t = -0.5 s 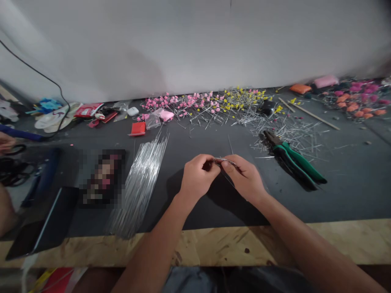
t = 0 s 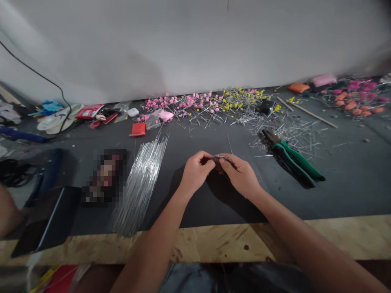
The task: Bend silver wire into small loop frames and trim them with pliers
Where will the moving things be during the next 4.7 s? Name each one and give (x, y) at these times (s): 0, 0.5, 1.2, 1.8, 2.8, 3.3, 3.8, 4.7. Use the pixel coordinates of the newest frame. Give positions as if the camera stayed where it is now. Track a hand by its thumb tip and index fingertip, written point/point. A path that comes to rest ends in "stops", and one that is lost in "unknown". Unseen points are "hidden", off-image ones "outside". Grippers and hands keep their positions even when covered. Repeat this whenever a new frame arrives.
small silver wire loop frame: (217, 159) (216, 160) (218, 158) (222, 158) (221, 158) (202, 148) stops
thin silver wire strand: hidden hidden hidden (235, 186) (235, 186) hidden hidden (224, 199)
left hand: (212, 163)/(214, 163) (212, 162)/(212, 163) (213, 164)/(219, 151) (221, 167)/(218, 146) (221, 160)/(223, 158) (201, 147)/(201, 149) stops
right hand: (222, 161)/(215, 159) (220, 165)/(213, 161) (220, 162)/(216, 159) (227, 157)/(224, 154) (225, 156)/(221, 153) (217, 171)/(216, 166) (215, 176)/(211, 172) (235, 190)/(213, 189)

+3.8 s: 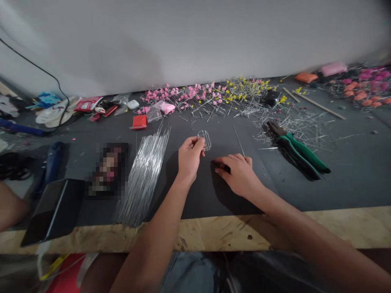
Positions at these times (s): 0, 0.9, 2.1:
thin silver wire strand: hidden (227, 191) (215, 205)
right hand: (218, 169)/(214, 165) (238, 182)/(216, 181) (219, 208)/(199, 189)

